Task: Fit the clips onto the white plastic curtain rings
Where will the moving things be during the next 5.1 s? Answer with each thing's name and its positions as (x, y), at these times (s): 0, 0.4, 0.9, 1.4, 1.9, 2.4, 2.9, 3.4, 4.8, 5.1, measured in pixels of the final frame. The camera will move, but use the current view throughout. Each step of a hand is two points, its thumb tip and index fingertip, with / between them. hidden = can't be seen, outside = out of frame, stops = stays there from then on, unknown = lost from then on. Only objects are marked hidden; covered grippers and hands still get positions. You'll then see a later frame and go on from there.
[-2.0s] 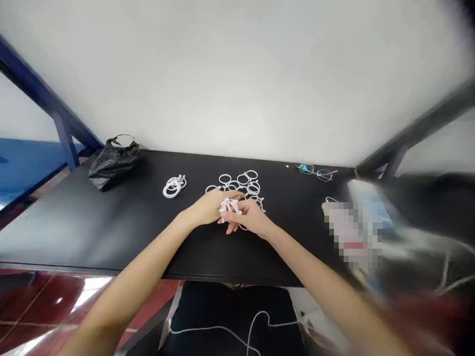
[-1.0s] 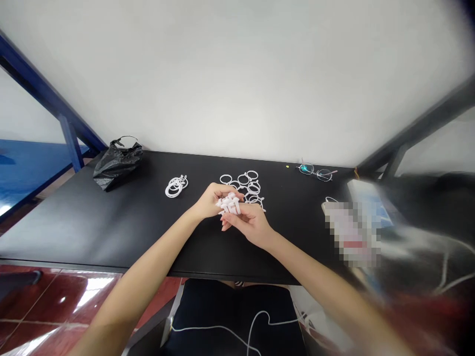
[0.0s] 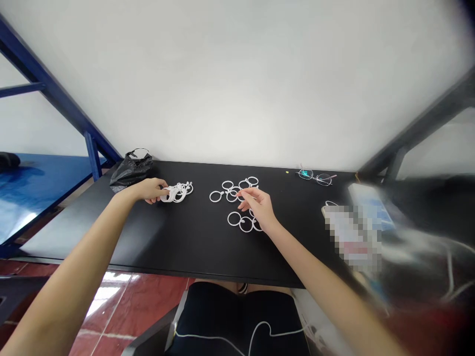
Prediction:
bunch of white curtain rings: (171, 194) (166, 199) (156, 205) stops
bunch of white curtain rings: (239, 208) (239, 208) (236, 213) (232, 214) (241, 196) (237, 193) (237, 196) (238, 199) (235, 194) (234, 195)
left hand: (170, 196)/(169, 193) (165, 200)/(165, 191) (160, 197)/(159, 186) (214, 195)/(218, 192) (232, 195)/(230, 192) (229, 191)/(229, 182) (232, 184)/(232, 180) (237, 186)/(243, 189) (236, 183)/(240, 179) (231, 176)/(242, 179)
right hand: (241, 191)/(240, 195) (236, 222)/(234, 214) (238, 218)/(235, 220) (235, 212)/(231, 214) (249, 200)/(247, 197) (248, 197)/(245, 196) (246, 198)/(247, 196) (244, 198)/(244, 191) (247, 188)/(244, 187) (246, 186)/(241, 186)

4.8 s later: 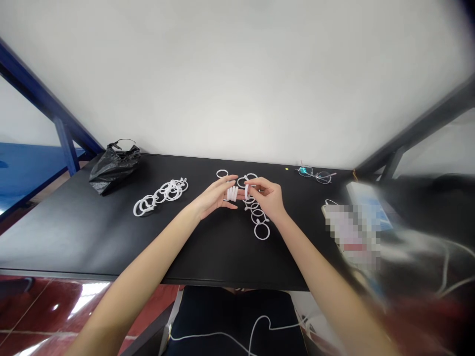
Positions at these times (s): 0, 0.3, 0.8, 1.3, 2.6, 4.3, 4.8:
bunch of white curtain rings: (235, 194) (234, 194) (237, 201) (233, 188) (227, 200) (152, 189) (154, 199)
left hand: (237, 181)/(239, 177) (231, 174)/(242, 176) (226, 169)/(247, 178) (219, 166)/(239, 194) (234, 199)/(235, 196) (155, 192)/(143, 193) (150, 200)/(148, 191)
right hand: (248, 187)/(245, 186) (247, 185)/(241, 184) (247, 186)/(236, 191) (242, 191)/(239, 196) (217, 213)/(218, 207) (236, 189)/(234, 190) (243, 185)/(240, 186)

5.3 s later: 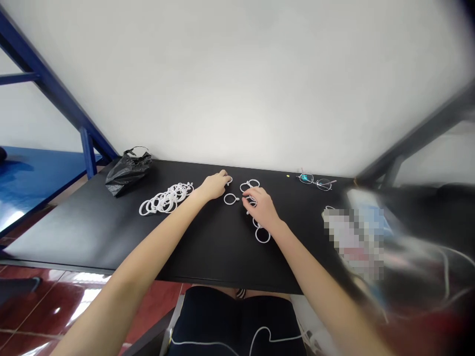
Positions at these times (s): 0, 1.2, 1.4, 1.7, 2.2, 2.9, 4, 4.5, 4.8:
bunch of white curtain rings: (240, 188) (224, 183) (220, 186) (229, 191) (220, 191) (233, 196) (247, 194) (244, 194) (238, 201)
left hand: (222, 185)/(229, 181) (225, 178)/(228, 180) (225, 182)/(226, 184) (231, 195)/(234, 191) (228, 180)/(227, 177) (231, 179)/(242, 182) (244, 204)/(244, 220) (244, 198)/(235, 195) (236, 206)/(245, 200)
right hand: (248, 197)/(244, 196) (259, 190)/(258, 189) (258, 178)/(258, 179) (262, 183)/(262, 183) (264, 197)/(260, 195) (248, 189)/(248, 188) (249, 207)/(248, 207) (240, 204)/(243, 203) (231, 221)/(231, 216)

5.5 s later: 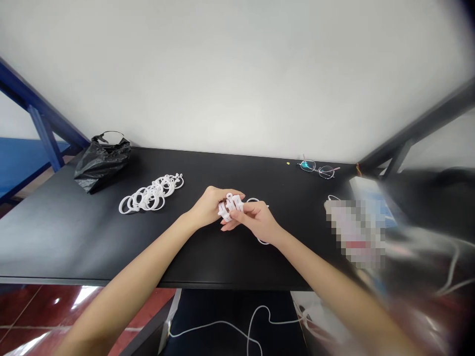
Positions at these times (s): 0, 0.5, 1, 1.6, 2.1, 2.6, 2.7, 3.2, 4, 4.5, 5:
bunch of white curtain rings: (230, 207) (235, 204) (234, 206) (234, 201) (224, 196) (146, 186) (153, 186) (146, 201) (142, 207) stops
bunch of white curtain rings: (261, 225) (261, 225) (261, 225) (261, 225) (261, 225) (261, 225) (261, 225) (262, 222) (256, 199) (242, 198) (245, 208)
left hand: (236, 205)/(242, 198) (234, 202)/(241, 197) (236, 198)/(231, 206) (239, 202)/(240, 204) (223, 194)/(220, 201) (155, 184)/(145, 188) (155, 188)/(149, 190) (150, 197)/(147, 184) (246, 205)/(252, 180) (238, 196)/(244, 193) (241, 200)/(246, 194)
right hand: (231, 213)/(225, 219) (230, 207)/(229, 213) (228, 216)/(226, 226) (235, 204)/(229, 216) (236, 197)/(233, 196) (244, 190)/(240, 189) (251, 183)/(246, 184) (265, 226)/(258, 211) (252, 195)/(256, 196) (247, 200)/(245, 190) (246, 191)/(243, 191)

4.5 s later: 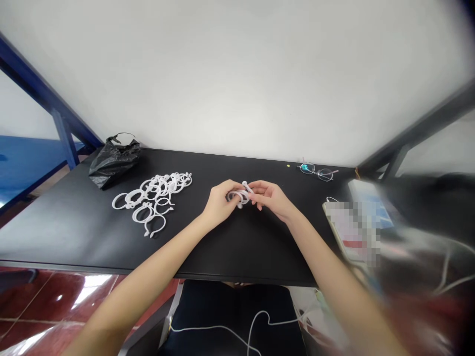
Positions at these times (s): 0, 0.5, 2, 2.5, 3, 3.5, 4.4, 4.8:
bunch of white curtain rings: (243, 195) (245, 204) (240, 200) (236, 199) (241, 198) (237, 198) (232, 200) (223, 198)
left hand: (239, 194)/(245, 192) (242, 199)/(247, 193) (247, 203)/(253, 193) (246, 197)/(251, 192) (244, 206)/(244, 206) (239, 197)/(242, 201) (163, 191)/(155, 179) (156, 187)/(158, 174)
right hand: (247, 198)/(246, 189) (247, 190)/(244, 190) (233, 214)/(234, 208) (227, 216)/(233, 205) (239, 203)/(232, 206) (236, 201)/(232, 210) (233, 206)/(230, 201) (218, 217)/(222, 191)

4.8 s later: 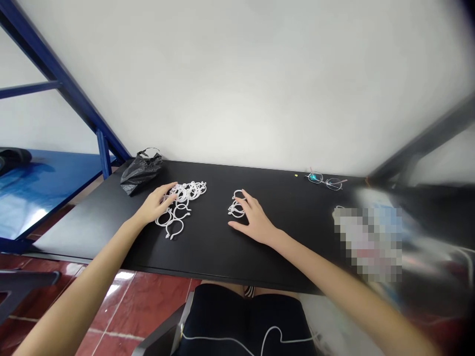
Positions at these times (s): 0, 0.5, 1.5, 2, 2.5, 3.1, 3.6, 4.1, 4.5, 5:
bunch of white curtain rings: (172, 206) (206, 207) hidden hidden hidden hidden hidden hidden hidden hidden
pile of white curtain rings: (187, 193) (220, 196) (244, 205) stops
white plastic curtain ring: (174, 228) (191, 233) (219, 242) (238, 208) (247, 197) (246, 195) (244, 201) stops
left hand: (176, 195)/(177, 183) (222, 191)/(226, 185) (220, 249)/(216, 254) (247, 212)/(242, 215) (245, 192)/(244, 198) (242, 188)/(243, 192) (249, 200)/(248, 202) (240, 197)/(243, 202) stops
right hand: (231, 224)/(234, 199) (221, 216)/(230, 185) (263, 193)/(261, 191) (261, 194)/(259, 194) (263, 197)/(255, 193) (251, 203)/(249, 200) (248, 206)/(249, 206) stops

